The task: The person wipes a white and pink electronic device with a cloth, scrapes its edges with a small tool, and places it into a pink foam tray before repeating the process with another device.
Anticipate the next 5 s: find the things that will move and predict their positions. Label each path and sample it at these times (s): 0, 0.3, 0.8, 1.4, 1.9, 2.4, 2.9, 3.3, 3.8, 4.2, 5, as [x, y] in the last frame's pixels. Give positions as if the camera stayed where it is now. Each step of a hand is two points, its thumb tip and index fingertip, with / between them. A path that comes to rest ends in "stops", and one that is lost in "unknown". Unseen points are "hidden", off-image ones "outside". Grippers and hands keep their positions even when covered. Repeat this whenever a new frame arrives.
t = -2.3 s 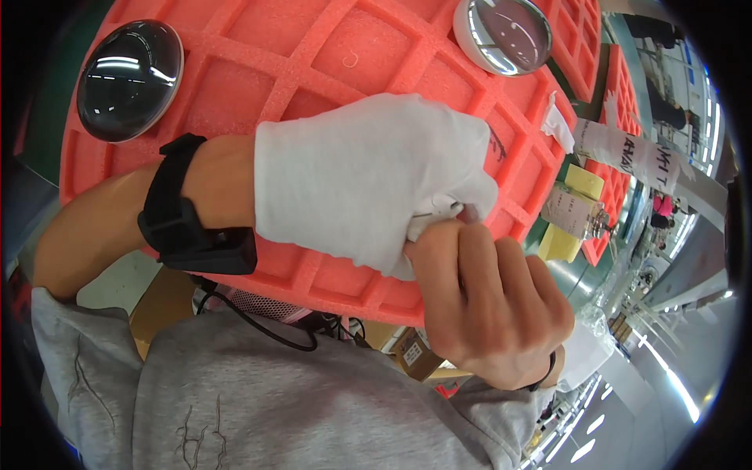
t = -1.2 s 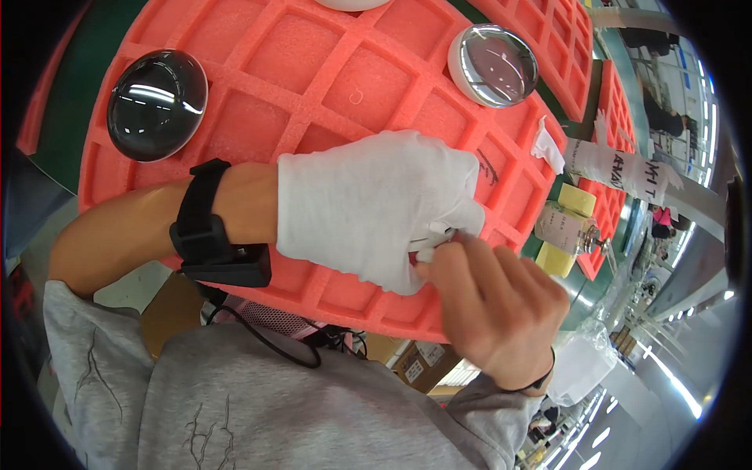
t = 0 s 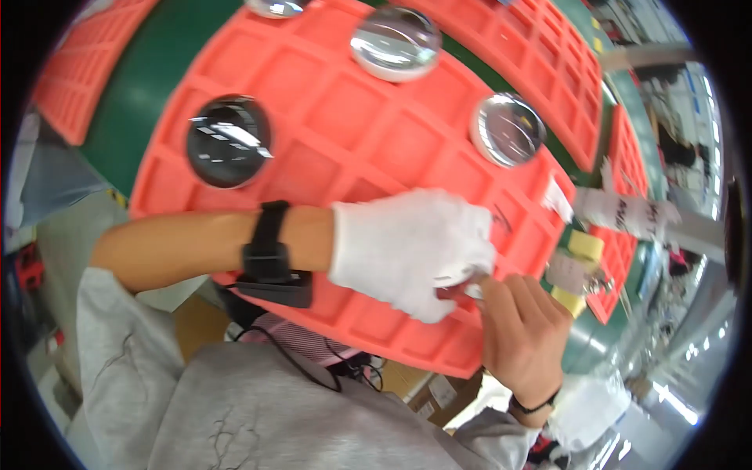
white and clear pink spherical device: [451, 283] [448, 286] [448, 284] [448, 275] [452, 284] [450, 288] [454, 279] [449, 289] [441, 299] [440, 297] [456, 291]
small white cloth: [474, 290] [463, 292] [435, 293] [461, 287] [453, 292] [469, 289] [438, 291] [483, 304] [450, 315] [442, 310] [462, 323]
left hand: [445, 307]/[457, 280] [443, 302]/[450, 278] [439, 301]/[450, 279] [440, 300]/[454, 279] [441, 305]/[452, 278] [436, 303]/[450, 286] [437, 302]/[455, 282] [436, 307]/[462, 282] [421, 308]/[460, 285] [429, 300]/[453, 278] [447, 310]/[459, 280]
right hand: [481, 303]/[490, 294] [476, 309]/[483, 298] [478, 318]/[474, 307] [473, 301]/[485, 304] [465, 309]/[470, 316] [470, 304]/[481, 311] [456, 308]/[466, 317] [473, 312]/[478, 308] [455, 325]/[456, 331] [448, 320]/[457, 326] [459, 307]/[466, 322]

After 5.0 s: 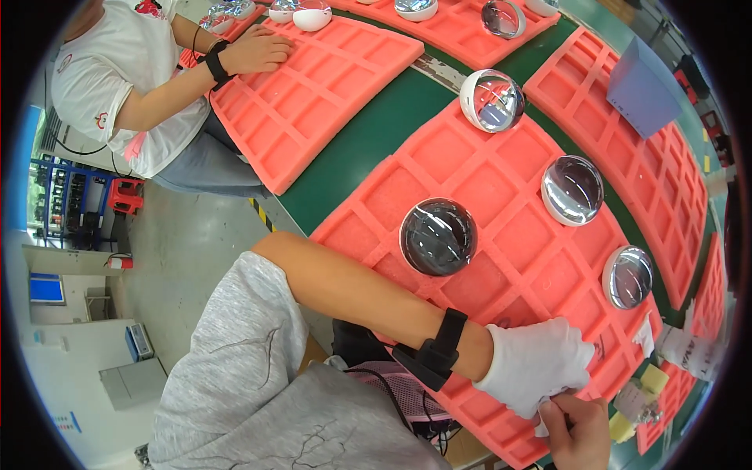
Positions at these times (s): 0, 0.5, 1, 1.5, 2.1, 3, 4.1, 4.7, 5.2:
white and clear pink spherical device: [547, 392] [554, 391] [554, 394] [557, 391] [550, 388] [541, 384] [542, 376] [532, 374] [531, 365]
small white cloth: [543, 417] [546, 417] [547, 416] [547, 420] [533, 418] [534, 414] [588, 333] [578, 335] [577, 327]
left hand: [534, 406]/[552, 385] [532, 406]/[550, 382] [536, 399]/[551, 383] [535, 400]/[550, 383] [530, 407]/[551, 382] [518, 402]/[547, 386] [546, 386]/[553, 382] [532, 383]/[552, 376] [537, 372]/[555, 368]
right hand: [547, 405]/[545, 417] [551, 406]/[548, 420] [551, 405]/[546, 423] [555, 398]/[547, 430] [539, 399]/[531, 425] [540, 403]/[520, 423] [597, 321]/[578, 344] [585, 327]/[567, 347] [579, 320]/[563, 337]

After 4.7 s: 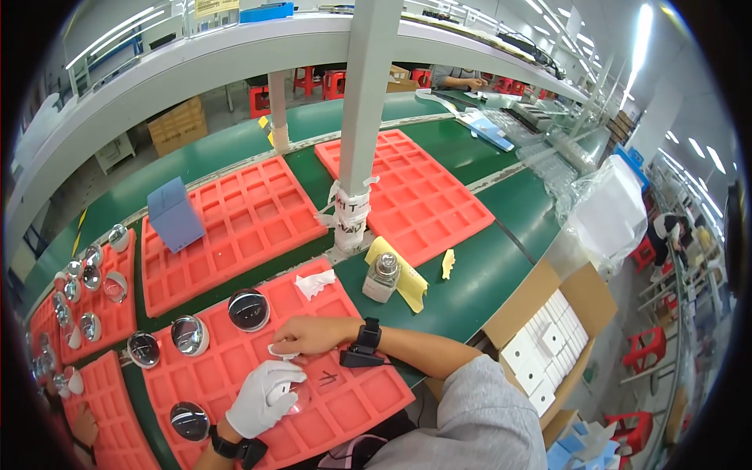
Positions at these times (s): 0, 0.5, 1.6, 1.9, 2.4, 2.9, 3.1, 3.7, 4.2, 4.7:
small white cloth: [283, 351] [285, 347] [309, 330] [286, 346] [286, 350] [298, 329] [296, 332] [305, 319] stops
left hand: [296, 397]/[301, 379] [296, 389]/[304, 372] [309, 384]/[314, 373] [310, 399]/[313, 375] [304, 399]/[288, 362] [303, 374]/[294, 350] [316, 366]/[308, 352] [312, 356]/[304, 350] [311, 373]/[297, 353] [308, 373]/[302, 356]
right hand: [273, 348]/[297, 358] [275, 348]/[295, 357] [300, 333]/[301, 332] [274, 344]/[294, 352] [276, 344]/[293, 352] [295, 329]/[304, 337] [286, 332]/[302, 335] [297, 319]/[311, 323] stops

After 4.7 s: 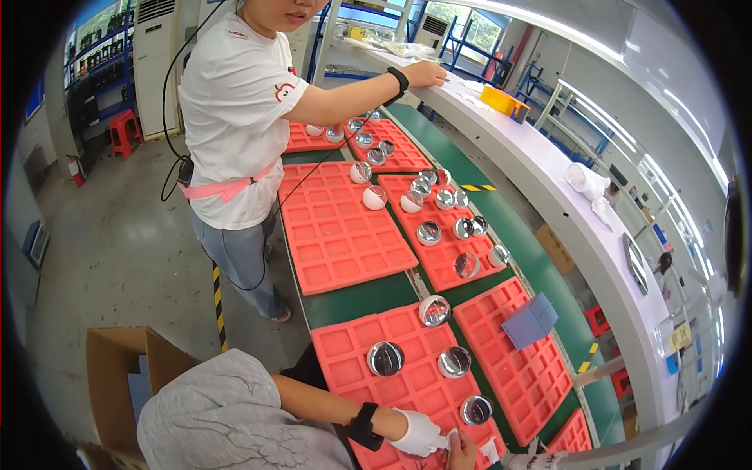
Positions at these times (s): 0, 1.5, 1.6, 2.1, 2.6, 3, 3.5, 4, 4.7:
small white cloth: [452, 437] [462, 455] [464, 438] [454, 436] [451, 439] hidden hidden hidden outside
left hand: [425, 450]/[436, 444] [425, 451]/[437, 438] [428, 444]/[438, 430] [428, 435]/[435, 431] [432, 432]/[437, 429] [434, 452]/[439, 446] [430, 449]/[438, 441] [414, 456]/[421, 455] [391, 461]/[414, 442]
right hand: [453, 435]/[446, 441] [453, 453]/[449, 459] [457, 440]/[450, 447] [450, 436]/[441, 442] [449, 435]/[442, 443] [424, 460]/[427, 451] [412, 465]/[417, 456] [391, 459]/[392, 456] outside

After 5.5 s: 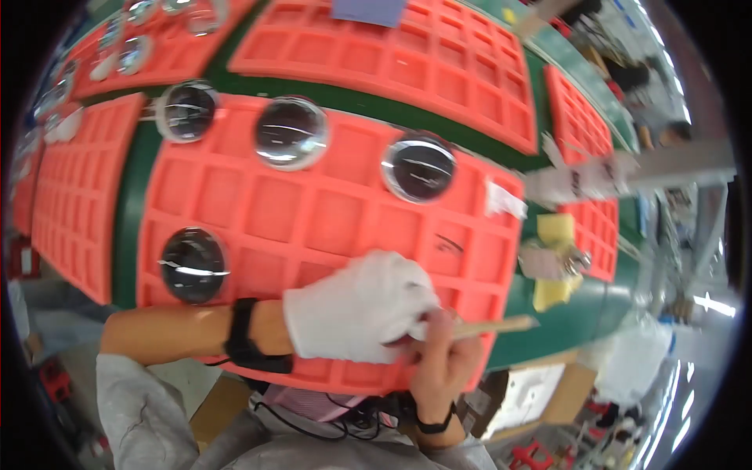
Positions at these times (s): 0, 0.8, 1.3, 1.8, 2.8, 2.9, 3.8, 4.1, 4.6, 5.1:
white and clear pink spherical device: [411, 329] [427, 323] [423, 326] [418, 329] [417, 328] [414, 329] [410, 330] [387, 307] [392, 313] [406, 321]
small white cloth: [423, 329] hidden hidden [436, 328] [406, 349] [417, 345] [428, 341] [386, 315] [414, 342] hidden
wooden-handled scraping tool: [488, 327] [490, 325] [473, 326] [491, 326] [470, 378] [482, 356] [480, 373] [414, 327] [465, 343] [505, 332]
left hand: [405, 342]/[426, 319] [411, 337]/[428, 308] [416, 338]/[429, 315] [411, 342]/[427, 313] [408, 337]/[429, 310] [409, 336]/[430, 309] [407, 345]/[427, 308] [394, 325]/[417, 299] [399, 321]/[424, 302] [411, 329]/[435, 315]
right hand: [440, 314]/[419, 326] [449, 303]/[435, 336] [426, 317]/[431, 339] [445, 309]/[430, 325] [408, 342]/[410, 366] [417, 337]/[416, 363] [410, 332]/[412, 351] [392, 317]/[396, 324] [422, 344]/[409, 341] [506, 343]/[479, 324]

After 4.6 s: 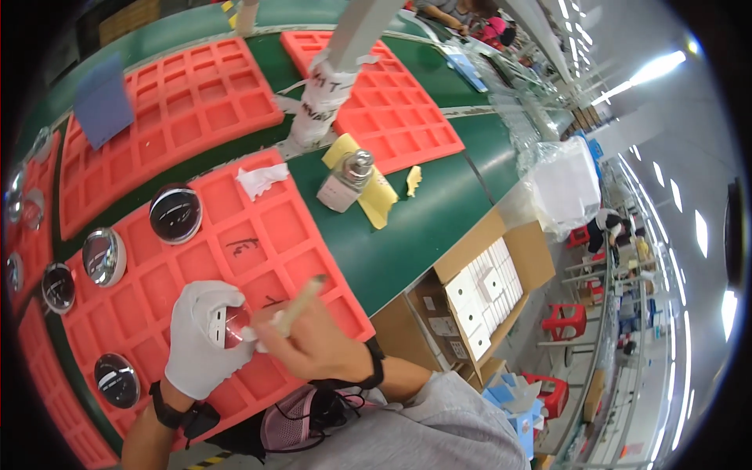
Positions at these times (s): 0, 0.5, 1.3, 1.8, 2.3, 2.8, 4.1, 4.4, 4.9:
white and clear pink spherical device: [227, 325] [235, 324] [253, 341] [255, 337] [255, 337] [259, 337] [249, 341] stops
wooden-handled scraping tool: [296, 307] [317, 273] [275, 340] stops
left hand: [243, 327]/[236, 301] [243, 327]/[249, 304] [266, 349]/[261, 321] [268, 348]/[260, 321] [266, 353]/[262, 322] [263, 351]/[261, 322] [259, 345]/[244, 329] [257, 348]/[245, 330] [261, 344]/[250, 323]
right hand: [252, 333]/[254, 336] [320, 281]/[297, 283] [291, 341]/[264, 326] [299, 343]/[261, 329] stops

